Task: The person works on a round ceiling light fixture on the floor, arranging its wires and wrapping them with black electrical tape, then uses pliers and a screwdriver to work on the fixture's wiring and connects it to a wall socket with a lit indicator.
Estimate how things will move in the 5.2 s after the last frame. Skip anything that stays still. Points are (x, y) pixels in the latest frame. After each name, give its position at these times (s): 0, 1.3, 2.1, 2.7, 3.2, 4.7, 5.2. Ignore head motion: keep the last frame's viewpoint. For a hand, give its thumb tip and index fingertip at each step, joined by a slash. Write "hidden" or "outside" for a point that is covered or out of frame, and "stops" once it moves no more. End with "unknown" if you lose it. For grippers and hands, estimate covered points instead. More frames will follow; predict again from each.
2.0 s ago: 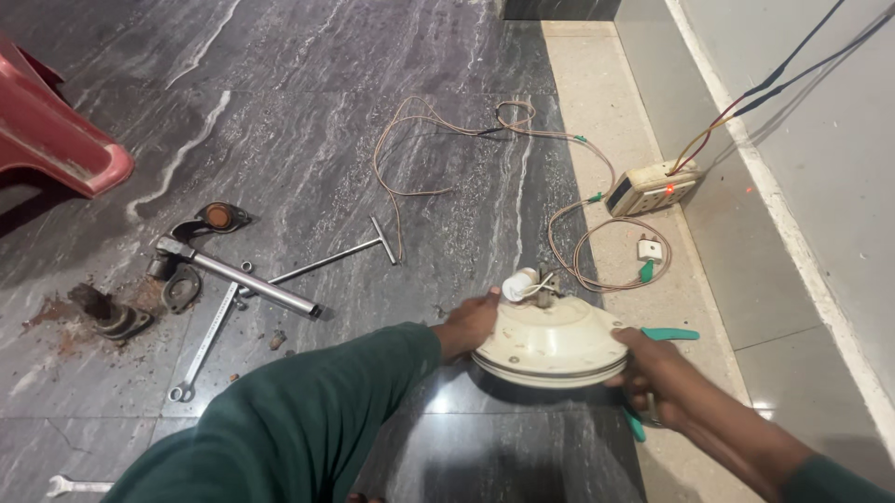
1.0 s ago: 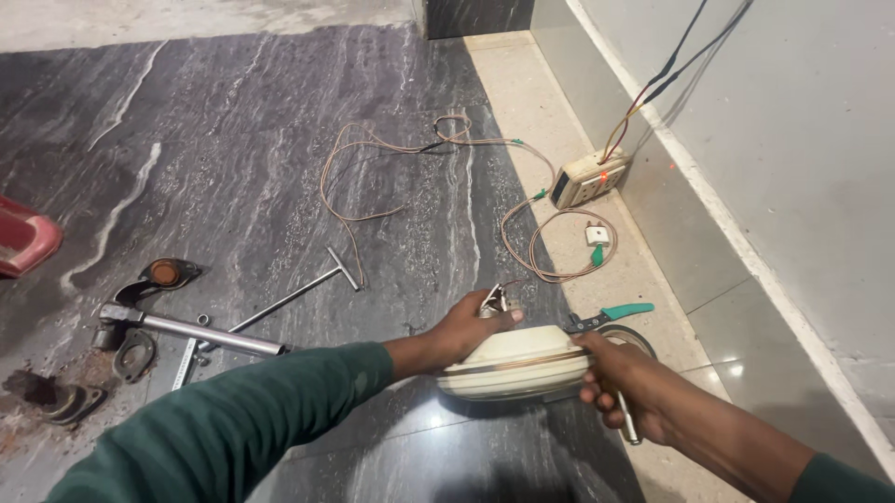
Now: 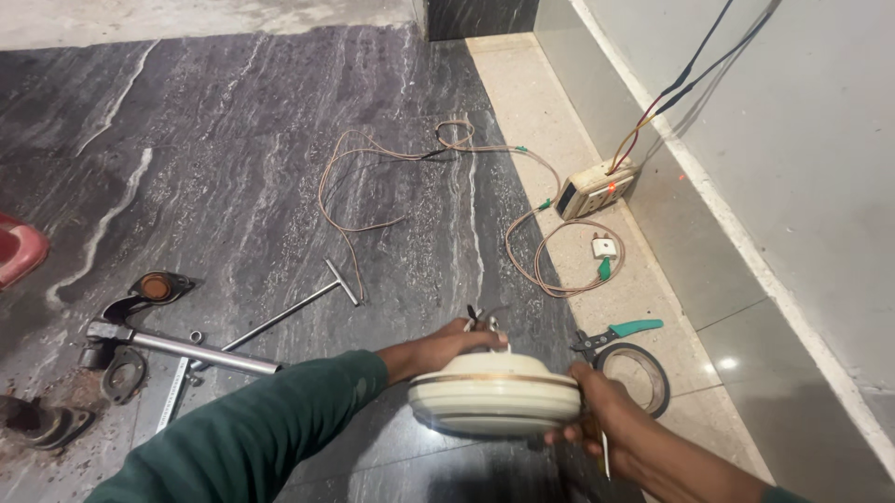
cream round ceiling fixture (fan motor housing): (495, 394) (459, 477) outside outside outside (507, 423) (510, 373)
yellow tester screwdriver: (604, 447) (534, 414) (523, 441) (514, 463) (530, 472) (541, 340) (536, 300)
left hand: (504, 341)/(500, 354) (468, 421)/(477, 379) (483, 484)/(483, 466) (482, 499)/(486, 464) (489, 466)/(492, 452) (522, 334)/(515, 330) (515, 304)/(500, 298)
right hand: (576, 373)/(553, 402) (506, 421)/(533, 452) outside (478, 495)/(497, 474) outside/(478, 449) (511, 359)/(513, 347) (509, 318)/(513, 305)

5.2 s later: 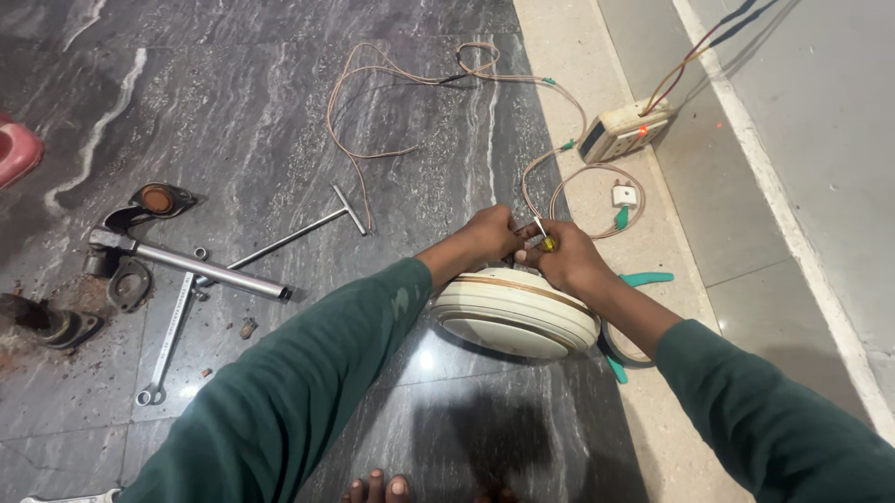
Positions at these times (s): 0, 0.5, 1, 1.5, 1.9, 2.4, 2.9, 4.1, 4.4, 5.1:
left hand: (524, 245)/(510, 238) (505, 239)/(503, 240) (513, 238)/(516, 233) (510, 242)/(520, 238) (507, 230)/(508, 227) (506, 250)/(507, 247) (502, 256)/(504, 252) (504, 235)/(514, 235) (503, 232)/(513, 229) (499, 226)/(508, 225)
right hand: (518, 257)/(523, 245) (511, 259)/(514, 246) (521, 258)/(522, 248) (520, 265)/(526, 256) (517, 261)/(527, 257) (523, 263)/(528, 258) (521, 265)/(526, 261) (523, 248)/(518, 240) (529, 236)/(525, 228) (523, 212)/(526, 231)

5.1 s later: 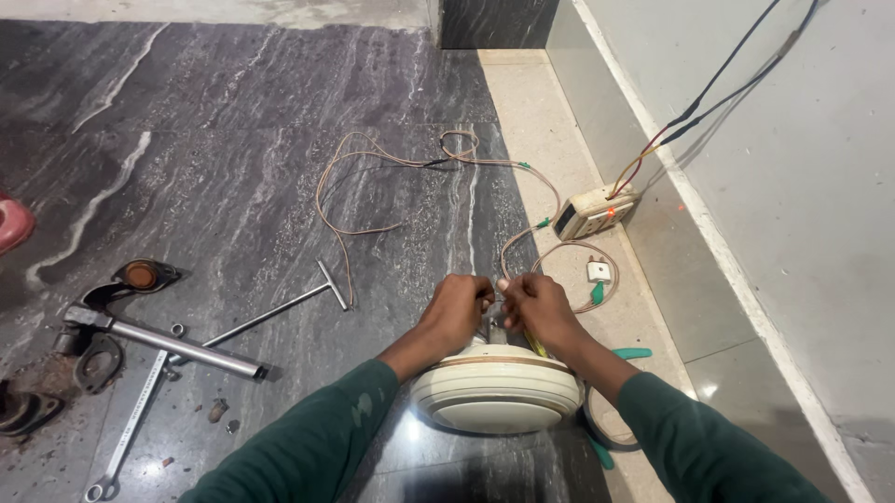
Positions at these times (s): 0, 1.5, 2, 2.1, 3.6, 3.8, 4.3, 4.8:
right hand: (504, 285)/(507, 303) (500, 299)/(500, 296) (506, 272)/(524, 305) (505, 276)/(518, 302) (510, 293)/(509, 287) (514, 294)/(513, 294) (500, 294)/(515, 286) (502, 292)/(513, 301)

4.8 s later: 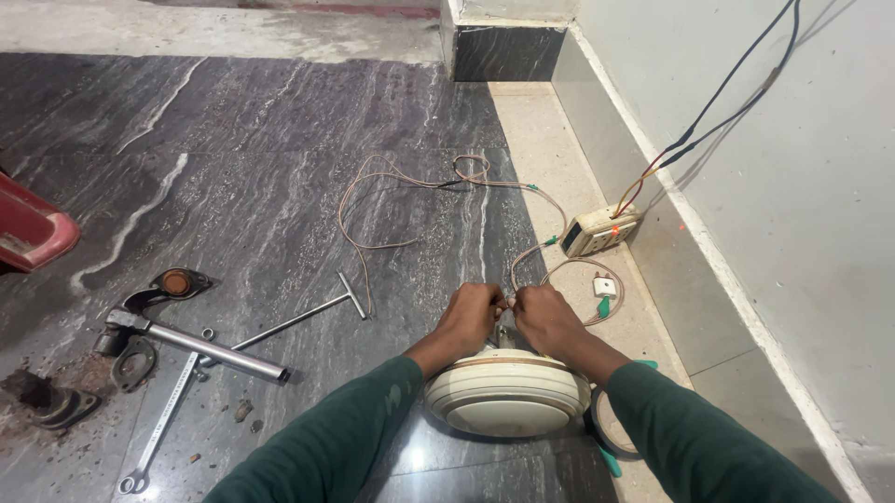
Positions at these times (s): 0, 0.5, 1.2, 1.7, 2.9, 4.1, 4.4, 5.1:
cream round ceiling fixture (fan motor housing): (508, 393) (506, 387) (505, 403) (508, 412) (506, 401) (509, 400) (510, 402) (562, 416)
left hand: (494, 308)/(500, 308) (491, 305)/(495, 305) (503, 316)/(512, 313) (515, 342)/(515, 336) (505, 345)/(507, 343) (501, 340)/(508, 342) (505, 338)/(511, 340) (519, 347)/(523, 348)
right hand: (510, 305)/(521, 314) (525, 319)/(531, 347) (539, 445)/(524, 370) (543, 458)/(536, 382) (546, 435)/(538, 368) (541, 438)/(534, 365) (546, 440)/(535, 369) (640, 434)/(565, 378)

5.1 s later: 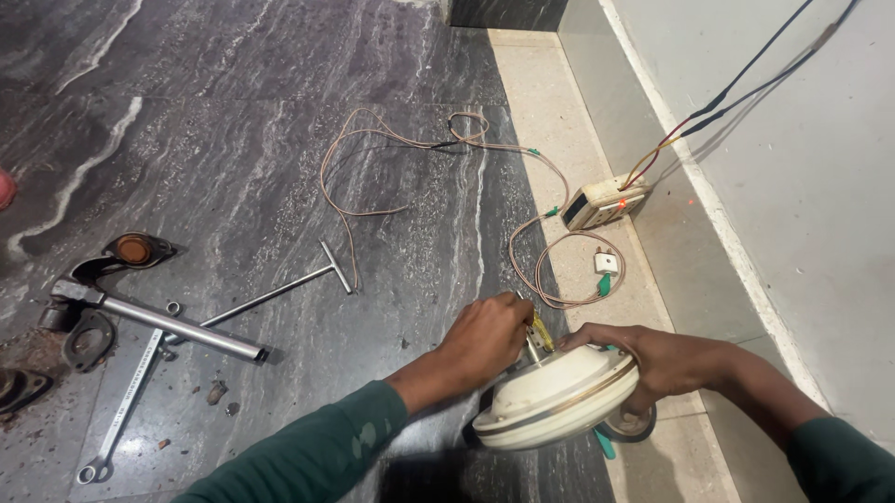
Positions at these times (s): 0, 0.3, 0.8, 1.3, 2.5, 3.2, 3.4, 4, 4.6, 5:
left hand: (514, 325)/(518, 325) (519, 329)/(524, 330) (514, 324)/(512, 323) (532, 311)/(537, 312) (504, 311)/(495, 317) (515, 312)/(509, 316) (515, 312)/(508, 317) (518, 312)/(512, 317) (517, 306)/(517, 307) (517, 311)/(516, 308)
right hand: (637, 418)/(560, 357) (646, 434)/(564, 350) (642, 408)/(567, 346) (644, 413)/(568, 341) (625, 397)/(555, 338) (641, 414)/(560, 340) (643, 415)/(560, 343) (642, 421)/(563, 348) (633, 421)/(562, 347) (636, 413)/(563, 347)

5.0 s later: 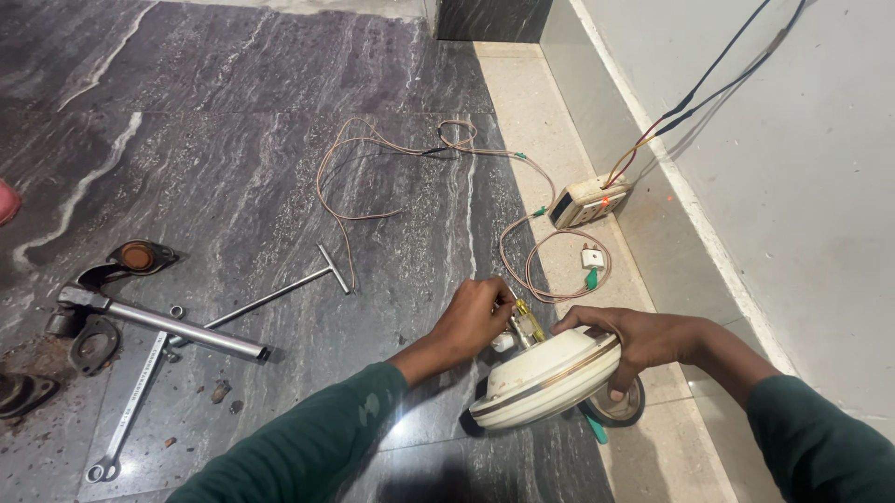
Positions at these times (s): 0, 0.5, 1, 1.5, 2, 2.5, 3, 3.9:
left hand: (509, 305)/(508, 303) (512, 315)/(513, 313) (512, 317)/(512, 317) (516, 321)/(514, 322) (508, 323)/(512, 318) (507, 321)/(511, 318) (511, 322)/(516, 311) (513, 315)/(516, 305)

